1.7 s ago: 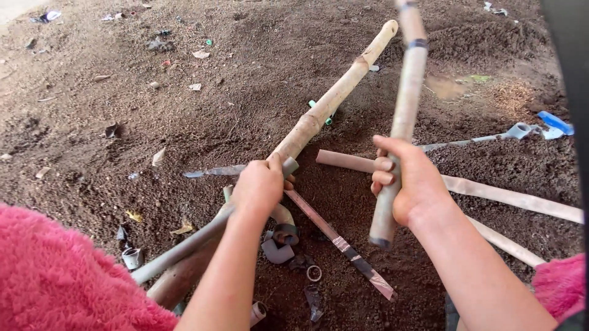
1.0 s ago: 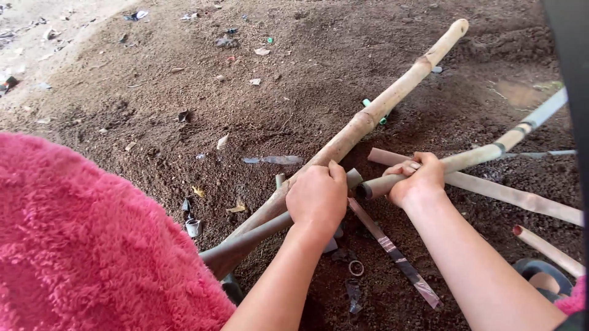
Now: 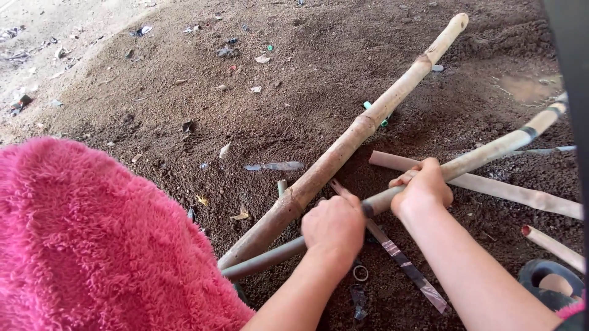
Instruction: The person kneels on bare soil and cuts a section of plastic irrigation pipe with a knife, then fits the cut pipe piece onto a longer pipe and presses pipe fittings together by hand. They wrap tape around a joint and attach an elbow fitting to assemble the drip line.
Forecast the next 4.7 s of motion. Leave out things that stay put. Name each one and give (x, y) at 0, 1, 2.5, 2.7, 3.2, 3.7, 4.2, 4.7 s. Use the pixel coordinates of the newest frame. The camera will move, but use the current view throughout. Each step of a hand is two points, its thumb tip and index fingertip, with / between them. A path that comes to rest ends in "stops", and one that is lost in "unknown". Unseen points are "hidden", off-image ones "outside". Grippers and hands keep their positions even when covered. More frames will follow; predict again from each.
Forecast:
long green-grey plastic pipe: (262, 261) (251, 255) (149, 255) (156, 238) (170, 226) (164, 244) (184, 218) (201, 175)
beige pipe with black tape bands: (511, 143) (494, 151) (461, 131) (475, 131) (493, 135) (482, 127) (553, 143) outside
left hand: (345, 193)/(341, 220) (336, 194)/(334, 219) (158, 246)/(163, 240) (169, 225)/(176, 224) (178, 215)/(186, 219) (144, 239)/(143, 252) (180, 213)/(167, 228) (192, 168)/(166, 182)
right hand: (423, 165)/(420, 173) (409, 176)/(406, 184) (400, 158)/(399, 153) (413, 157)/(416, 149) (428, 157)/(429, 149) (428, 134)/(413, 148) (484, 155)/(488, 149) (513, 176)/(525, 169)

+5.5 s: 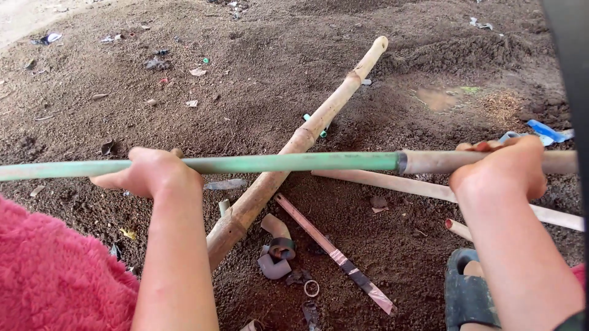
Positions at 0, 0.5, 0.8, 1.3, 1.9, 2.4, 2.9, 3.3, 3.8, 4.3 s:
long green-grey plastic pipe: (156, 166) (175, 206) (184, 197) (177, 217) (168, 191) (191, 221) (168, 226) (175, 255) (173, 261) (193, 258)
beige pipe with black tape bands: (552, 162) (506, 217) (514, 216) (501, 221) (480, 200) (445, 191) (416, 185) (415, 198) (407, 198) (416, 198)
roll of black tape: (282, 248) (282, 248) (282, 248) (282, 248) (282, 248) (282, 248) (282, 248) (282, 248) (283, 264) (338, 222)
left hand: (135, 159)/(94, 181) (167, 195)/(129, 218) (176, 185)/(143, 206) (176, 210)/(168, 220) (170, 184)/(121, 192) (333, 205)/(331, 202) (296, 204)/(296, 192) (303, 224)/(302, 210) (298, 229)/(299, 217) (307, 231)/(303, 213)
right hand: (512, 152)/(518, 145) (454, 203)/(442, 205) (455, 204)/(456, 197) (451, 214)/(445, 204) (405, 184)/(415, 195) (375, 187)/(373, 191) (319, 245)/(312, 243) (290, 257)/(296, 238) (293, 274)/(290, 264) (335, 235)/(342, 231)

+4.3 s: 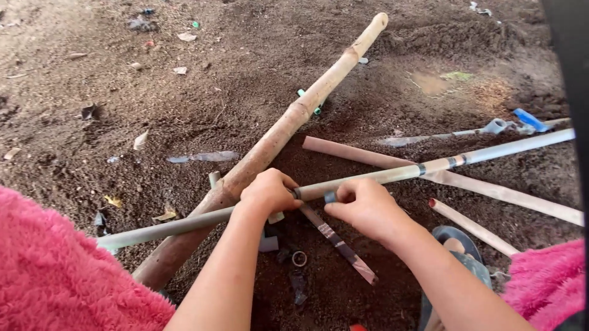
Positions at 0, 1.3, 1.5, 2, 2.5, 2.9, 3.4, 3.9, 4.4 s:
long green-grey plastic pipe: (184, 225) (192, 275) stops
beige pipe with black tape bands: (416, 170) (494, 189) stops
roll of black tape: (332, 198) (357, 137) (347, 153) (335, 156) (391, 165) (441, 178) (427, 186) (428, 188) (411, 217)
left hand: (299, 207)/(296, 190) (325, 169)/(330, 179) (353, 261)/(337, 276) (353, 275)/(342, 290) (337, 269)/(331, 281) (388, 303)/(382, 317) (388, 285)/(385, 302) (400, 253)/(387, 275) (339, 216)/(340, 207)
right hand: (327, 211)/(334, 209) (352, 162)/(352, 149) (352, 178)/(346, 169) (329, 187)/(321, 178) (342, 191)/(334, 186) (357, 194)/(343, 187) (366, 190)/(350, 185) (378, 165)/(366, 184) (365, 216)/(355, 212)

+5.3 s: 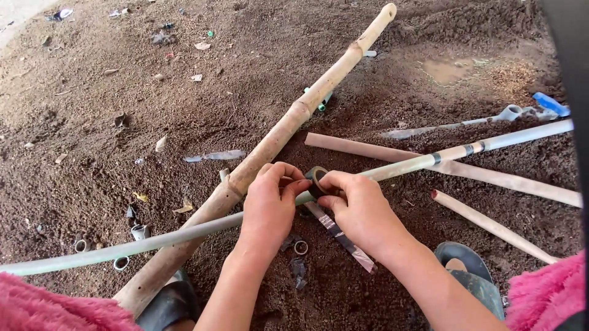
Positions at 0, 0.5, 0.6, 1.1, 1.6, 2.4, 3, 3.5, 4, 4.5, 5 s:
long green-grey plastic pipe: (156, 242) (156, 242) (156, 242) (156, 242) (156, 242) (156, 242) (156, 242) (156, 242) (156, 242) (174, 242) (193, 276)
beige pipe with black tape bands: (431, 160) (431, 160) (431, 160) (431, 160) (431, 160) (431, 160) (431, 160) (431, 160) (431, 160) (434, 163) (439, 185)
roll of black tape: (318, 182) (324, 183) (324, 183) (322, 179) (317, 185) (320, 183) (323, 219) (328, 215) (308, 199) (338, 230) (330, 248)
left hand: (306, 181)/(300, 186) (316, 182)/(309, 189) (317, 179)/(311, 187) (330, 179)/(311, 180) (314, 169)/(308, 188) (325, 179)/(317, 181) (320, 210)/(317, 216) (323, 208)/(318, 212) (306, 180)/(303, 181) (290, 220)/(273, 201) (279, 247)/(273, 244)
right hand: (323, 202)/(315, 197) (333, 197)/(324, 200) (334, 194)/(325, 194) (325, 200)/(318, 194) (320, 202)/(315, 196) (321, 202)/(316, 195) (311, 227)/(312, 240) (323, 220)/(341, 218) (309, 197)/(307, 193) (338, 219)/(337, 213) (327, 237)/(327, 239)

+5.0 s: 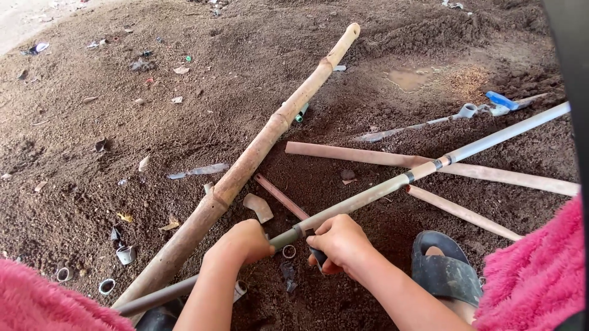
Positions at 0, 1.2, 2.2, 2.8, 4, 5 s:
long green-grey plastic pipe: (184, 287) (189, 286) (190, 286) (189, 288) (190, 288) (196, 290)
roll of black tape: (317, 250) (307, 242) (308, 245) (304, 244) (306, 253) (310, 254)
left hand: (269, 254)/(263, 253) (285, 235)/(300, 233) (301, 230)/(297, 235) (302, 222)/(295, 233) (297, 225)/(297, 236) (299, 227)/(296, 236)
right hand: (313, 239)/(314, 242) (307, 244)/(303, 252) (302, 244)/(317, 231) (302, 247)/(316, 234) (306, 243)/(303, 251) (310, 246)/(307, 249)

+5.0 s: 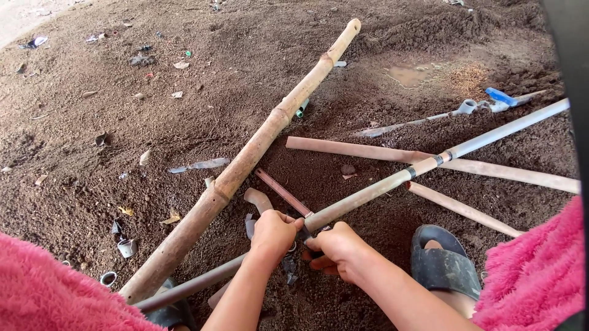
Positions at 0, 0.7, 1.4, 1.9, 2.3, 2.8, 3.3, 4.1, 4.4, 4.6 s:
long green-grey plastic pipe: (198, 283) (198, 289) (198, 293) (202, 297) (213, 296) (214, 298) (219, 299) (205, 298) (205, 294) (208, 288)
beige pipe with black tape bands: (408, 174) (412, 176) (412, 177) (412, 173) (422, 174) (424, 174) (430, 173) (425, 167) (425, 166) (429, 169)
roll of black tape: (311, 250) (311, 252) (305, 248) (302, 249) (308, 246) (311, 248) (310, 248) (298, 214) (302, 206) (305, 208)
left hand: (300, 223)/(297, 232) (304, 225)/(291, 237) (307, 227)/(303, 233) (306, 228)/(297, 238) (309, 233)/(308, 237) (309, 233)/(310, 239) (305, 222)/(305, 235) (293, 201)/(270, 201) (301, 198)/(278, 200) (297, 198)/(279, 204)
right hand: (311, 242)/(308, 245) (315, 244)/(325, 243) (315, 247)/(312, 239) (313, 236)/(309, 238) (316, 223)/(314, 239) (317, 227)/(320, 238) (320, 231)/(323, 240) (312, 225)/(316, 230) (319, 218)/(319, 232) (326, 216)/(324, 227)

